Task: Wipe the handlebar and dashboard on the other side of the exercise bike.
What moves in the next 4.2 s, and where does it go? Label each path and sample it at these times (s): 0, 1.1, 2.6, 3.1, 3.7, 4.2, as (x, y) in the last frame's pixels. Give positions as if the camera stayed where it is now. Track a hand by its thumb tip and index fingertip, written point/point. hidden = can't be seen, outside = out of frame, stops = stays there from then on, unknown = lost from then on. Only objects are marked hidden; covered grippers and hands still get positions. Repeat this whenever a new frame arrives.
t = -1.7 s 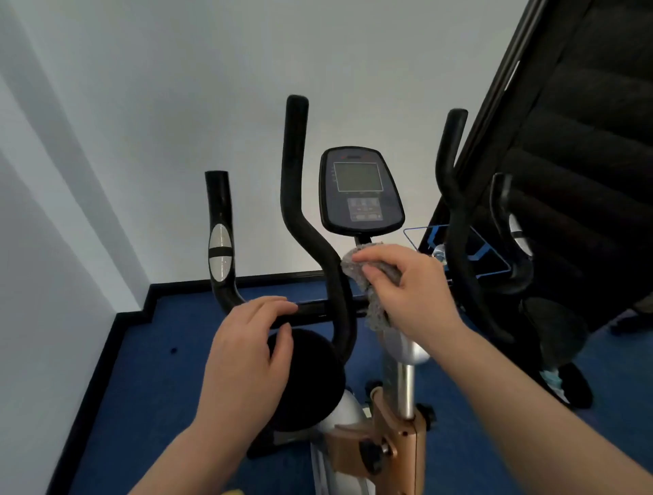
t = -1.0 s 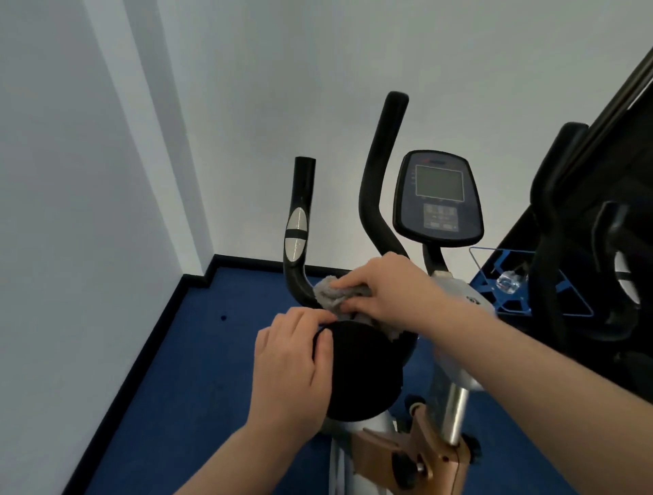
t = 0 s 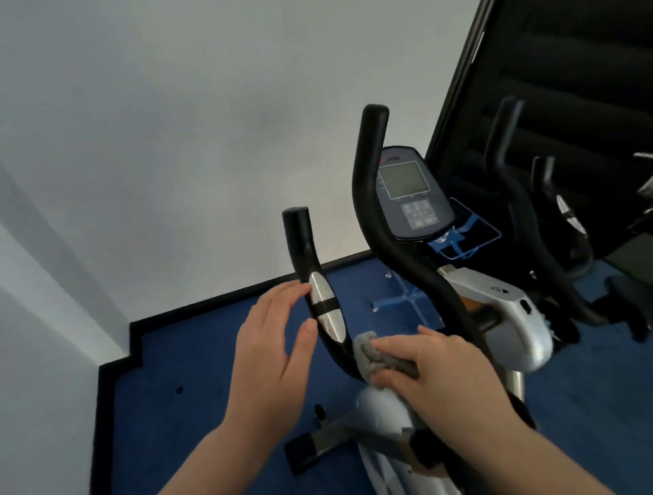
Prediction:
gray cleaning rag: (374, 357) (301, 236) (297, 281) (334, 350) (386, 374) (339, 377)
left hand: (309, 319)/(311, 284) (272, 244)/(285, 210) (278, 246)/(287, 202) (317, 297)/(333, 260) (324, 316)/(333, 275) (323, 307)/(329, 265)
right hand: (363, 369)/(364, 343) (293, 216)/(286, 187) (292, 236)/(301, 255) (318, 335)/(337, 327) (365, 381)/(377, 376) (326, 335)/(345, 338)

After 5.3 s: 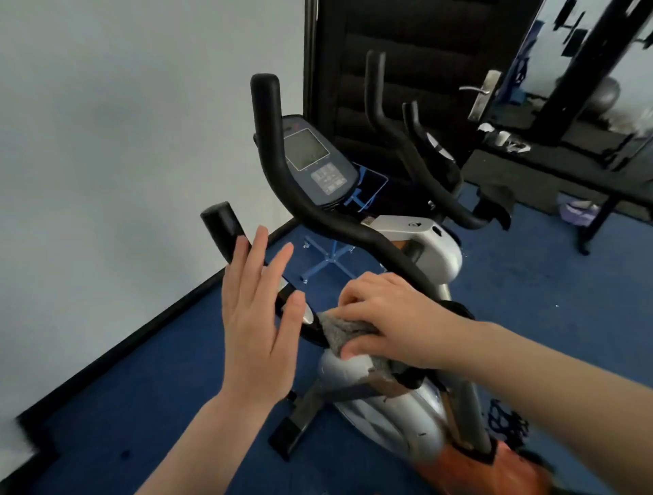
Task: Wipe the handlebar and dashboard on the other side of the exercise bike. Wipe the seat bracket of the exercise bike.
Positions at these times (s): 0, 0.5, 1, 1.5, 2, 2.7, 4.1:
gray cleaning rag: (347, 333) (383, 292) (348, 343) outside hidden hidden outside
left hand: (296, 287)/(290, 243) (310, 309)/(297, 267) (306, 384)/(289, 324) outside outside outside outside
right hand: (332, 351)/(326, 321) (382, 304)/(362, 289) (346, 347)/(334, 330) outside outside unknown

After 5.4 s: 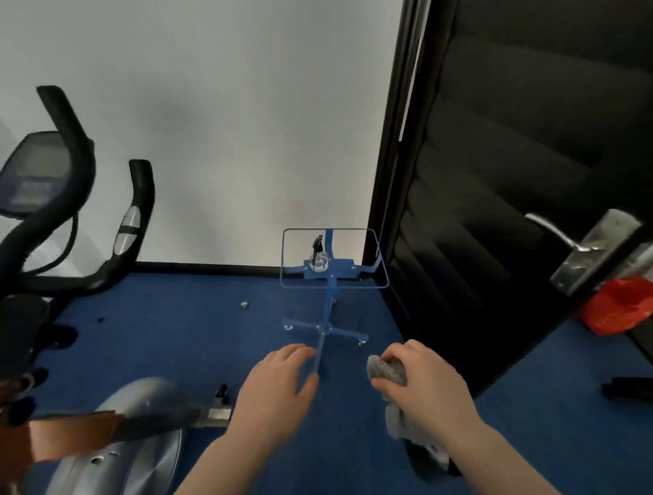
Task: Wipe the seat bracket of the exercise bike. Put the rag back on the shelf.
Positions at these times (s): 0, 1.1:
gray cleaning rag: (391, 386) (351, 246)
left hand: (315, 368)/(317, 343) (314, 233)/(313, 229)
right hand: (369, 376)/(379, 365) (346, 239)/(349, 238)

